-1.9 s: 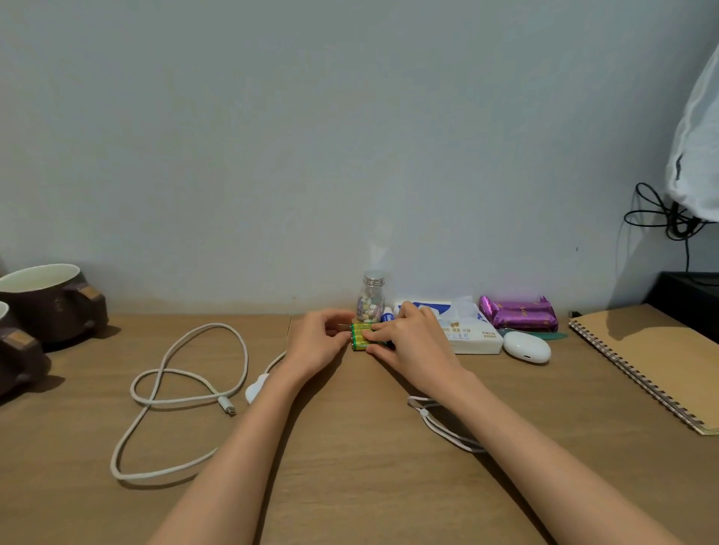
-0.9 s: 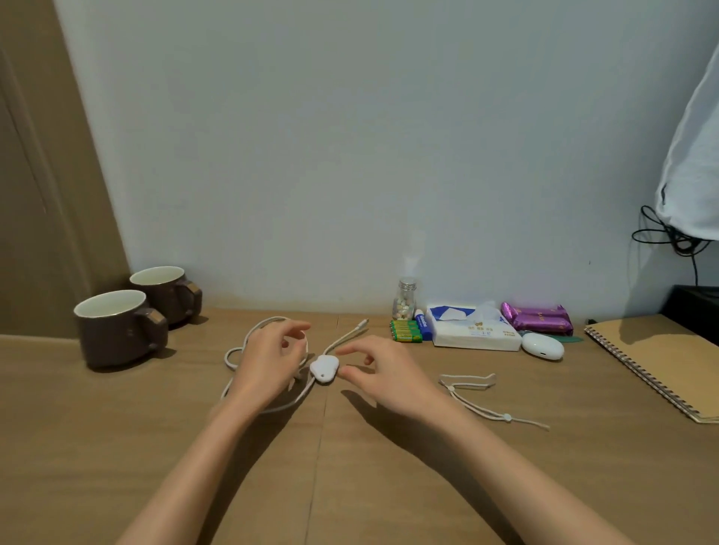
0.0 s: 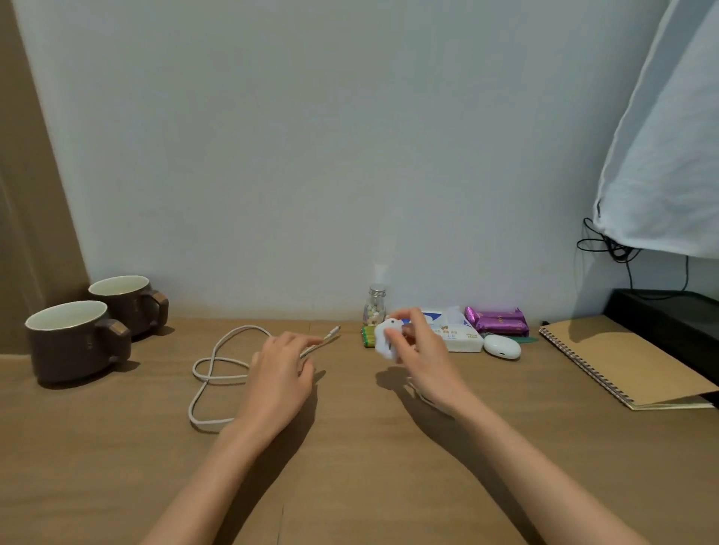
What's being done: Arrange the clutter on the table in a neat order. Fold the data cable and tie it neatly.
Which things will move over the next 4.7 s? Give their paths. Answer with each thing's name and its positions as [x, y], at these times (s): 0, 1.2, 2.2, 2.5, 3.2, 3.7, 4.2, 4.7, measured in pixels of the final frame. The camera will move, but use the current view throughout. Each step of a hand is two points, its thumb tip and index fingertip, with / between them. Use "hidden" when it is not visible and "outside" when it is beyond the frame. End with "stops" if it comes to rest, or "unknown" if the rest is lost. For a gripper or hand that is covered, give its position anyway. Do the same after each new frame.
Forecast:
white data cable: [222, 374] [222, 374] [222, 374] [222, 374] [225, 371] [240, 364] [257, 362] [352, 336]
small white cloud-shaped case: [389, 338] [533, 351] stops
left hand: [310, 355]/[322, 337] [517, 351]/[513, 333] [408, 328]/[414, 308] [319, 355]/[313, 331] [283, 364]/[284, 355] [321, 366]/[330, 353] [357, 334]/[357, 332] [351, 332]/[351, 335]
right hand: [389, 327]/[387, 321] [528, 353]/[523, 347] [496, 333]/[483, 320] [407, 353]/[392, 339] [385, 368]/[373, 349] [396, 340]/[410, 343] [394, 343]/[391, 363] [398, 350]/[383, 352]

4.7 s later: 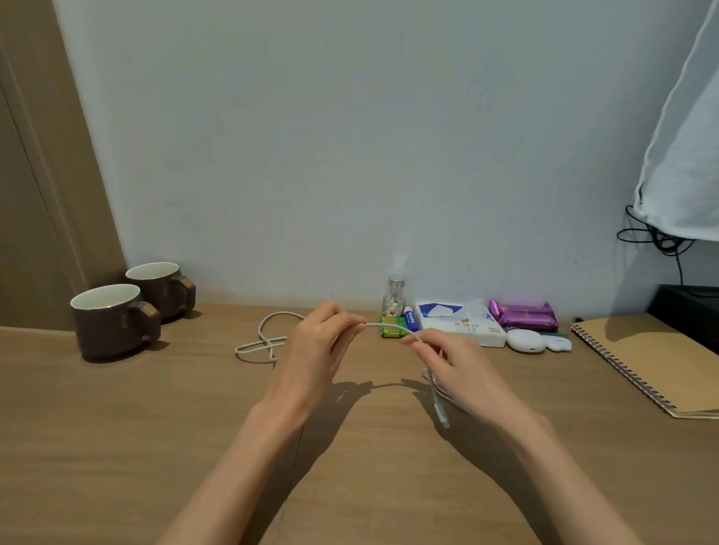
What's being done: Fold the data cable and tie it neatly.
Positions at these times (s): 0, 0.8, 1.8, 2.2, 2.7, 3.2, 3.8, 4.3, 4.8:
white data cable: [371, 326] [381, 345] [382, 325] [399, 335] [427, 349] [394, 358] [395, 359] [389, 355] [429, 305]
left hand: [364, 320]/[365, 323] [385, 339]/[401, 345] [378, 329]/[386, 333] [398, 356]/[392, 358] [385, 346]/[386, 352] [380, 338]/[380, 339] [382, 338]/[382, 328] [368, 332]/[380, 313] [332, 299]/[346, 288]
right hand: [413, 340]/[397, 342] [411, 324]/[417, 334] [405, 319]/[389, 328] [395, 331]/[388, 331] [469, 299]/[458, 298] [420, 328]/[401, 335] [387, 349]/[375, 370] [391, 332]/[358, 362] [439, 305]/[422, 317]

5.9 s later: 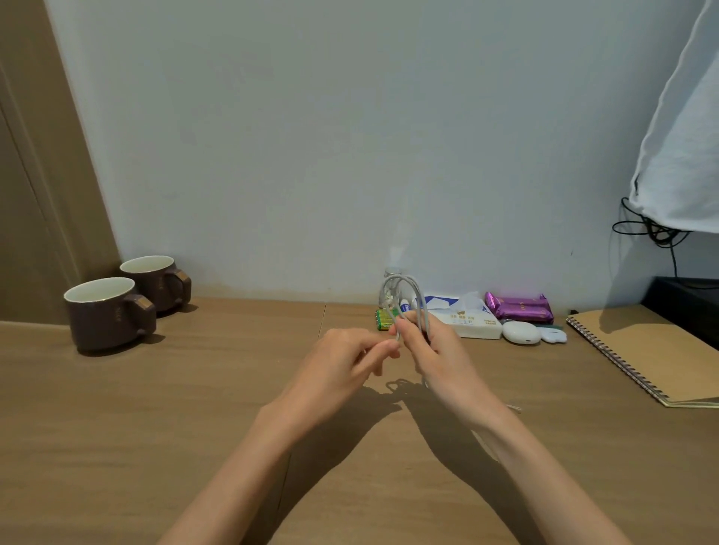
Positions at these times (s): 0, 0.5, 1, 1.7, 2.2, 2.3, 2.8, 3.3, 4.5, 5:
white data cable: [407, 309] [391, 357] [374, 344] [454, 330] [487, 308] [490, 307] [388, 339] [384, 348] [397, 308] [382, 323]
left hand: [398, 340]/[403, 360] [373, 307]/[408, 299] [364, 296]/[387, 302] [423, 366]/[440, 365] [442, 433]/[441, 411] [435, 431]/[431, 435] [367, 338]/[366, 340] [358, 318]/[357, 322] [375, 328]/[380, 321] [364, 317]/[364, 305]
right hand: [398, 318]/[393, 339] [380, 346]/[391, 373] [373, 341]/[359, 367] [464, 277]/[455, 290] [496, 266]/[484, 282] [502, 266]/[488, 281] [404, 339]/[389, 355] [380, 344]/[360, 354] [412, 311]/[396, 330] [384, 331]/[372, 352]

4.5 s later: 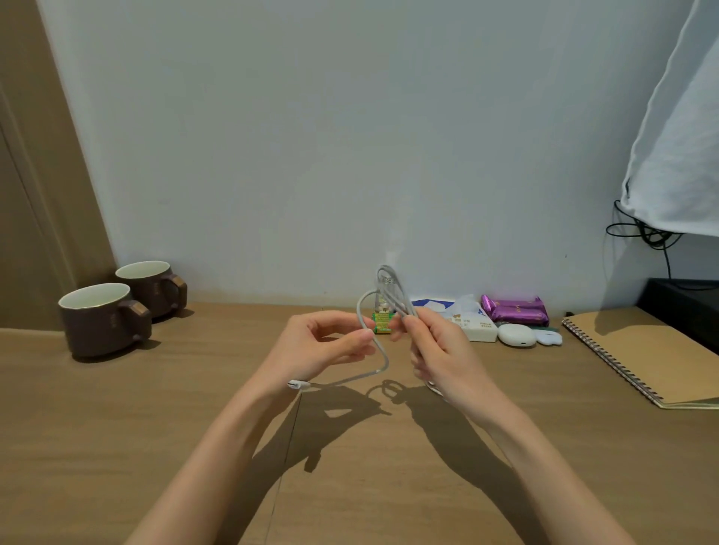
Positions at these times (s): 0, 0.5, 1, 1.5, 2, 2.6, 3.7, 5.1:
white data cable: [391, 312] [376, 327] [455, 308] [398, 319] [386, 324] [387, 365] [365, 328] [344, 317]
thin white tie cord: [449, 390] [449, 390] [449, 390] [449, 390] hidden hidden [424, 376] [373, 364]
left hand: [369, 333]/[374, 325] [358, 321]/[359, 309] [399, 361]/[414, 361] [394, 358]/[393, 354] [391, 354]/[384, 340] [392, 378]/[380, 364] [355, 343]/[365, 360] [357, 329]/[360, 338]
right hand: [406, 314]/[391, 333] [378, 335]/[367, 357] [449, 288]/[441, 302] [408, 325]/[404, 348] [391, 337]/[390, 356] [388, 367]/[394, 385] [420, 389]/[438, 382] [400, 379]/[379, 373]

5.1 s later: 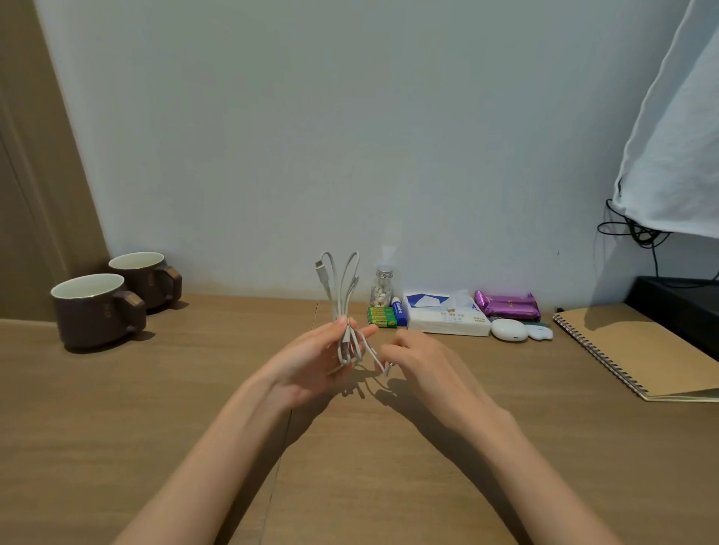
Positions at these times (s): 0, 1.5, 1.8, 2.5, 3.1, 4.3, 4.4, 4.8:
white data cable: [342, 309] [359, 300] [366, 326] [357, 321] [337, 321] [351, 330] stops
thin white tie cord: [373, 353] [382, 381] [433, 374] [367, 337] [366, 329] [375, 330] [365, 333] [341, 337]
left hand: [354, 321]/[357, 330] [359, 318]/[373, 333] [359, 338]/[366, 355] [350, 335]/[356, 355] [342, 337]/[355, 336] [388, 347]/[380, 344] [386, 337]/[378, 341] [382, 335]/[379, 334]
right hand: [395, 371]/[375, 365] [387, 335]/[386, 353] [438, 301]/[421, 306] [380, 342]/[363, 335] [403, 331]/[407, 354] [386, 331]/[387, 331] [384, 334]/[383, 327] [379, 337]/[386, 334]

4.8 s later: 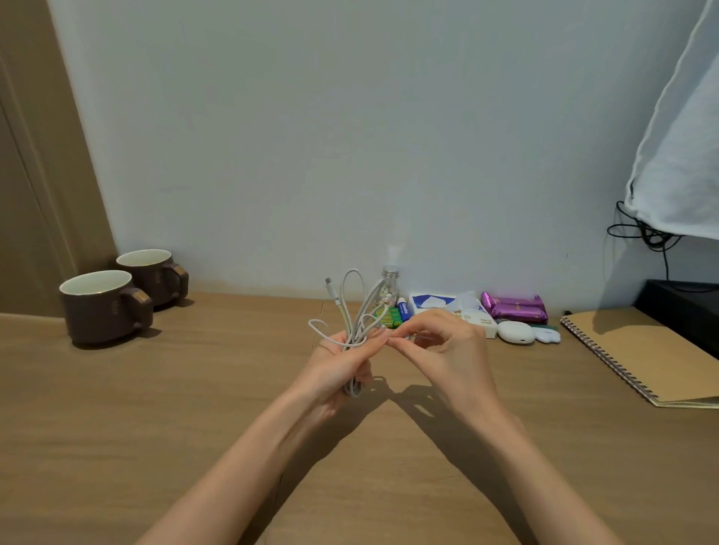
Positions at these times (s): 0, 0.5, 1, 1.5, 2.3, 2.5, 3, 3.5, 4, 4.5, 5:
white data cable: [356, 326] [299, 307] [350, 311] [372, 333] [363, 318] [357, 317] [346, 311] [361, 352] [417, 346] [355, 312] [399, 369]
thin white tie cord: [348, 337] [371, 311] [389, 359] [403, 393] [400, 358] [395, 364] [376, 347] [367, 343] [390, 358] [361, 338] [389, 356]
left hand: [389, 335]/[386, 335] [325, 306]/[315, 316] [371, 320]/[369, 336] [379, 350]/[377, 363] [376, 326]/[372, 337] [369, 322]/[370, 338] [357, 311]/[347, 340] [363, 357]/[356, 344] [410, 372]/[409, 355] [350, 318]/[339, 320] [389, 375]/[391, 365]
right hand: [386, 337]/[393, 335] [430, 316]/[433, 325] [380, 337]/[372, 334] [398, 334]/[386, 344] [413, 328]/[410, 338] [394, 335]/[398, 345] [384, 337]/[372, 351] [385, 341]/[379, 347] [432, 330]/[420, 335] [373, 354]/[364, 349] [398, 336]/[392, 344]

